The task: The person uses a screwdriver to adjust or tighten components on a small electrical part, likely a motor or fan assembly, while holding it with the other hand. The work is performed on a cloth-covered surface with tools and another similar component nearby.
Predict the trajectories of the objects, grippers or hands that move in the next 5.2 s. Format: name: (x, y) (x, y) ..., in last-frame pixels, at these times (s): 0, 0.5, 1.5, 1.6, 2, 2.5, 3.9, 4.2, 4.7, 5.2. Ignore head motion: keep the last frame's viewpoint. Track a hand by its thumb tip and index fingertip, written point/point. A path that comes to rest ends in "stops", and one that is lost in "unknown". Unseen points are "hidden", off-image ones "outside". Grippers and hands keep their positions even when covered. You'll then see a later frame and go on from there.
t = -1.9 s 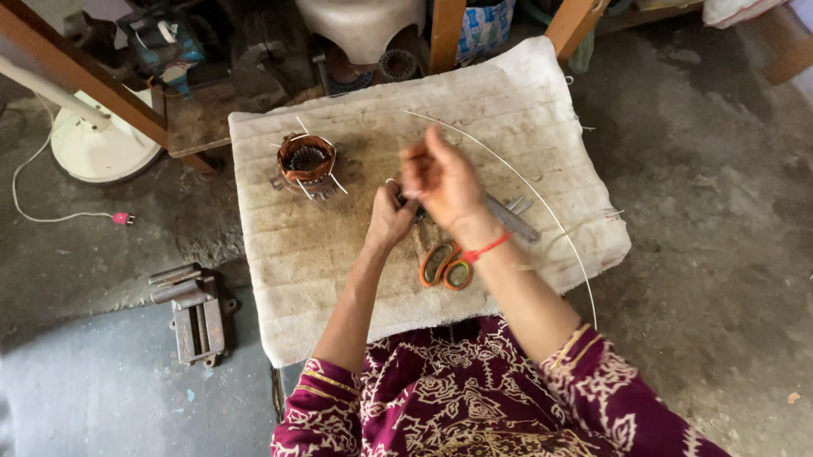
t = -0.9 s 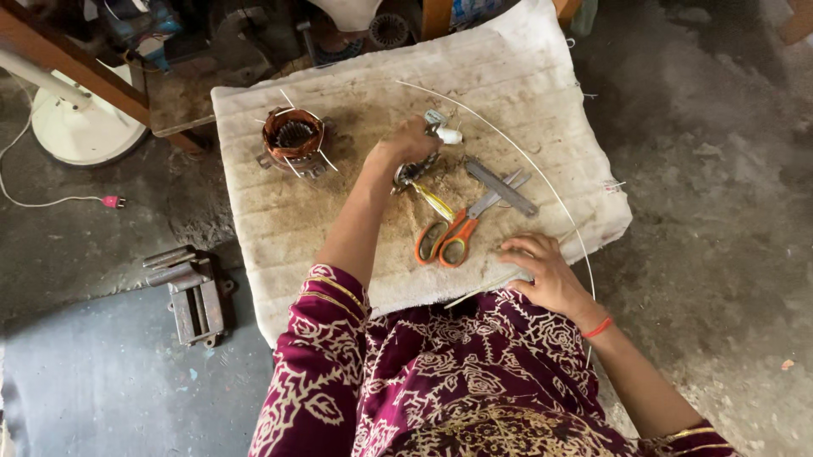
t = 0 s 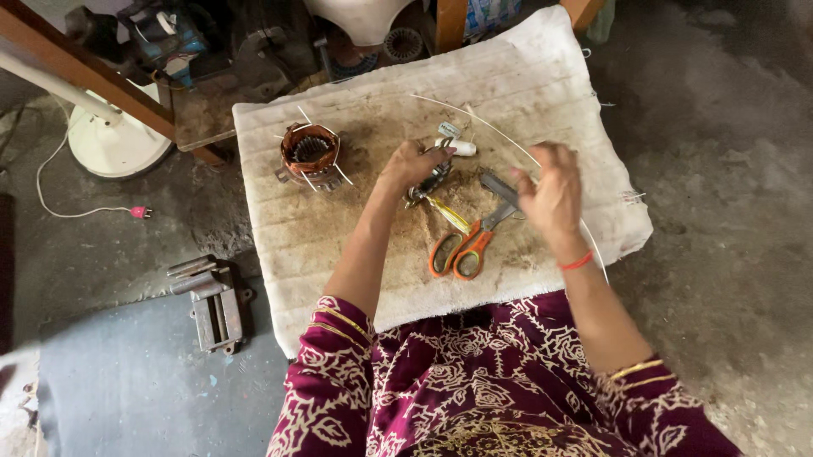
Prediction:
right hand: (519, 169)/(533, 152) (443, 217)/(443, 201) (443, 216)/(456, 214) (445, 217)/(458, 214) (471, 221)/(478, 217) (465, 217)/(469, 216) (450, 211)/(452, 202) (450, 209)/(453, 198) (447, 210)/(451, 204) (443, 211)/(448, 200)

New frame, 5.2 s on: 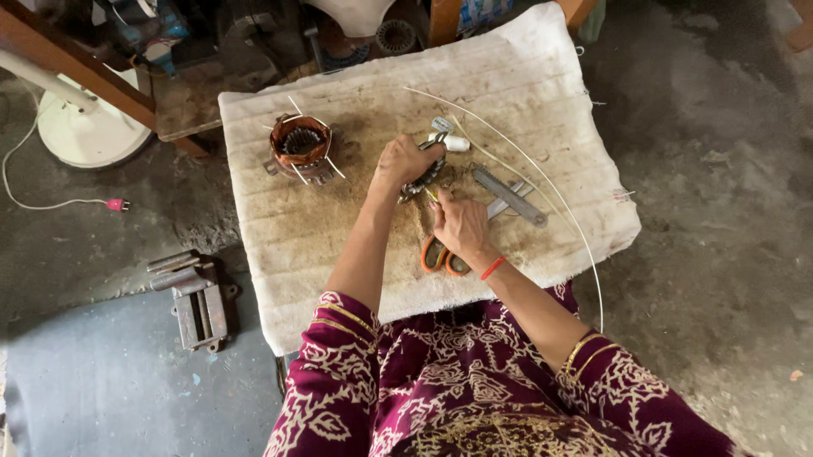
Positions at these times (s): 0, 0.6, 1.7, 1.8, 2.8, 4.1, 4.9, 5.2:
yellow-handled screwdriver: (433, 197) (438, 192) (447, 206) (454, 205) (451, 200) (443, 193) (440, 189) (438, 188)
right hand: (435, 206)/(440, 196) (435, 198)/(435, 201) (452, 218)/(453, 203) (456, 217)/(459, 204) (455, 208)/(458, 197) (442, 200)/(448, 195) (448, 194)/(448, 197) (441, 196)/(447, 190)

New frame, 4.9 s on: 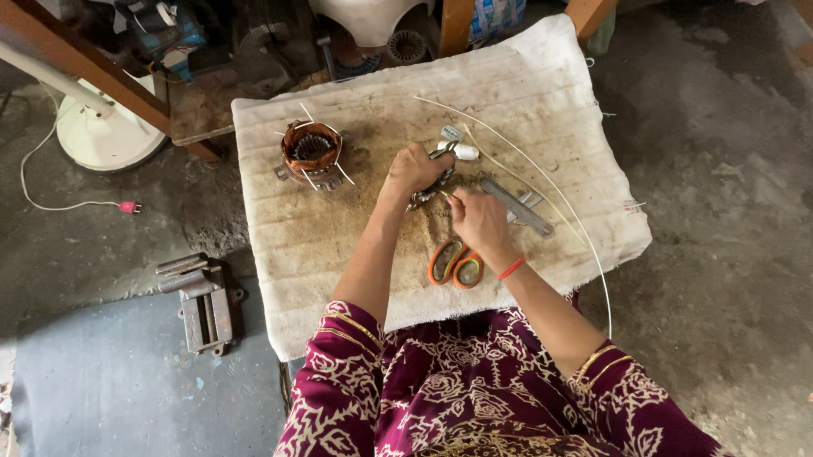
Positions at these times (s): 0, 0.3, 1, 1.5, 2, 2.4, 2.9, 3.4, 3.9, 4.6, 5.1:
yellow-handled screwdriver: (448, 197) (446, 196) (452, 200) (465, 199) (463, 199) (454, 191) (449, 191) (451, 190) (454, 193) (459, 202) (442, 211)
left hand: (451, 157)/(425, 163) (453, 159)/(428, 164) (455, 156)/(424, 165) (454, 154)/(426, 160) (454, 157)/(427, 164) (456, 158)/(427, 166) (453, 157)/(425, 165) (453, 159)/(425, 167) (444, 152)/(413, 138) (432, 169)/(429, 155) (442, 146)/(428, 150)
right hand: (456, 202)/(456, 205) (449, 204)/(455, 198) (450, 200)/(454, 205) (468, 204)/(473, 203) (468, 202)/(471, 199) (453, 196)/(461, 198) (451, 196)/(458, 196) (454, 194)/(461, 197) (455, 200)/(460, 199) (455, 207)/(461, 202) (438, 216)/(447, 215)

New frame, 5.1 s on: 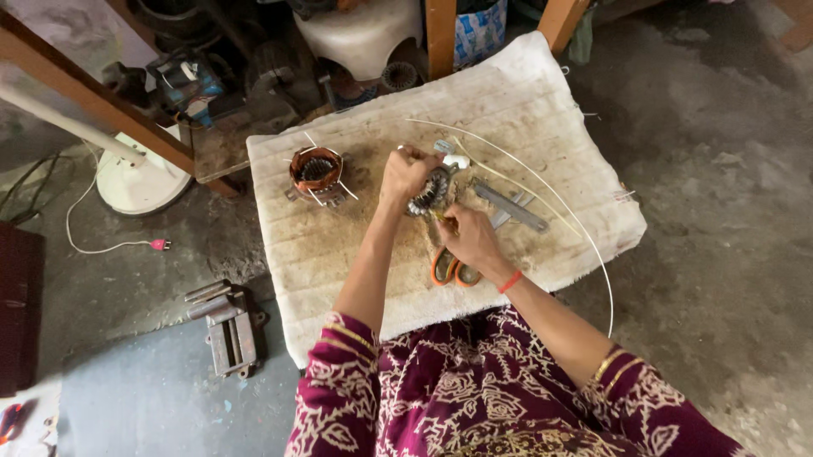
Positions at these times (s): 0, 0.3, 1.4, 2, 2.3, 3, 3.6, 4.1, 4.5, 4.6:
yellow-handled screwdriver: (442, 218) (441, 218) (442, 222) (439, 221) (452, 236) (459, 218) (462, 222) (462, 223) (448, 214) (448, 213)
left hand: (437, 159)/(425, 164) (448, 164)/(432, 163) (449, 176)/(421, 149) (444, 176)/(422, 154) stops
right hand: (439, 223)/(447, 222) (440, 219)/(446, 220) (450, 228)/(455, 227) (433, 223)/(447, 227) (451, 245)/(464, 240) (460, 221)/(466, 219) (461, 225)/(465, 224) (460, 223)/(467, 227) (448, 220)/(456, 218) (448, 219)/(455, 220)

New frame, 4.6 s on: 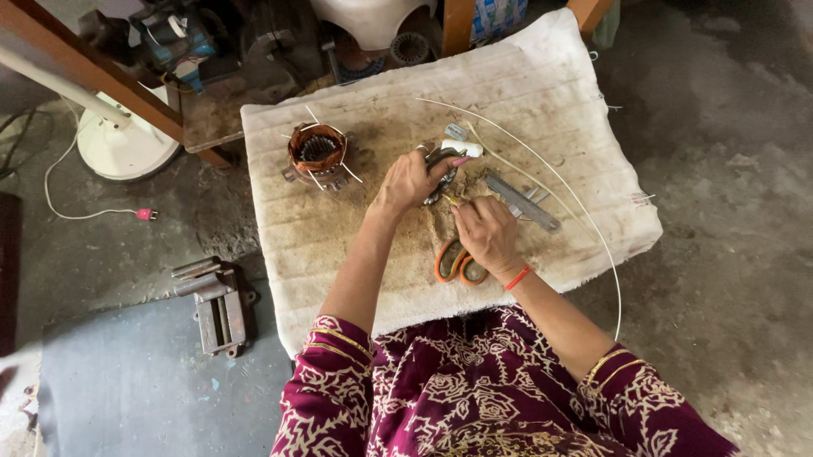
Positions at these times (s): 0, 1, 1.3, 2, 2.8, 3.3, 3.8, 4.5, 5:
yellow-handled screwdriver: (455, 202) (458, 207) (459, 204) (479, 207) (464, 197) (459, 196) (466, 201) (467, 200) (493, 204)
left hand: (451, 163)/(427, 159) (457, 162)/(440, 156) (460, 163)/(444, 152) (464, 158)/(443, 158) (465, 159)/(443, 159) (464, 159)/(444, 157) (480, 163)/(458, 162) (461, 155)/(439, 160) (467, 153)/(443, 161)
right hand: (455, 209)/(462, 210) (453, 205)/(466, 208) (453, 203)/(465, 208) (476, 209)/(480, 209) (462, 205)/(471, 201) (462, 200)/(469, 201) (463, 201)/(472, 205) (457, 198)/(467, 200) (490, 208)/(496, 208)

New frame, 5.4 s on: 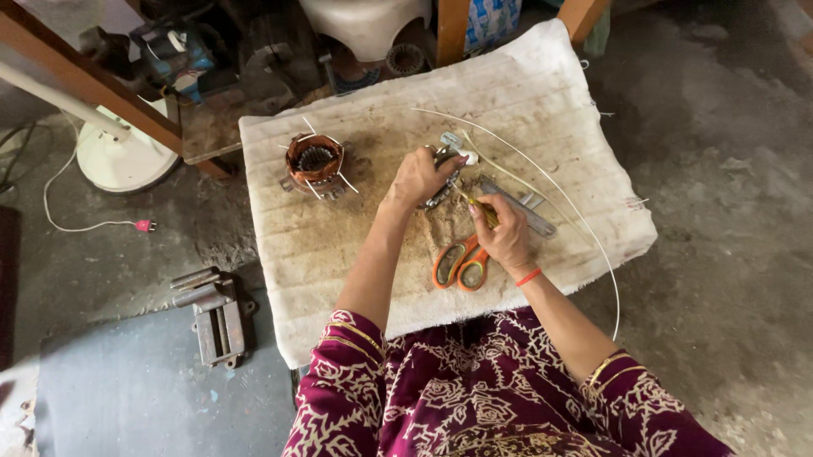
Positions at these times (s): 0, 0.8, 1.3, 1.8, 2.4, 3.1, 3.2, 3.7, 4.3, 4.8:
grey slotted metal stator: (441, 179) (444, 179) (446, 178) (447, 177) (449, 178) (444, 177) (445, 177) (445, 177) (421, 177) (419, 180)
yellow-handled screwdriver: (478, 206) (476, 206) (475, 206) (467, 200) (466, 198) (476, 194) (475, 192) (470, 195) (449, 197) (439, 203)
left hand: (461, 159)/(440, 163) (466, 159)/(447, 161) (468, 159)/(438, 161) (470, 158)/(447, 161) (473, 161)/(445, 167) (465, 156)/(442, 163) (468, 154)/(444, 160) (465, 153)/(440, 163) (454, 137)/(418, 131) (436, 161)/(411, 147)
right hand: (474, 207)/(479, 204) (477, 208)/(486, 214) (475, 208)/(483, 213) (470, 208)/(471, 208) (466, 197)/(468, 198) (467, 193)/(475, 201) (466, 192)/(473, 201) (466, 195)/(473, 193) (447, 201)/(449, 193) (442, 208)/(448, 199)

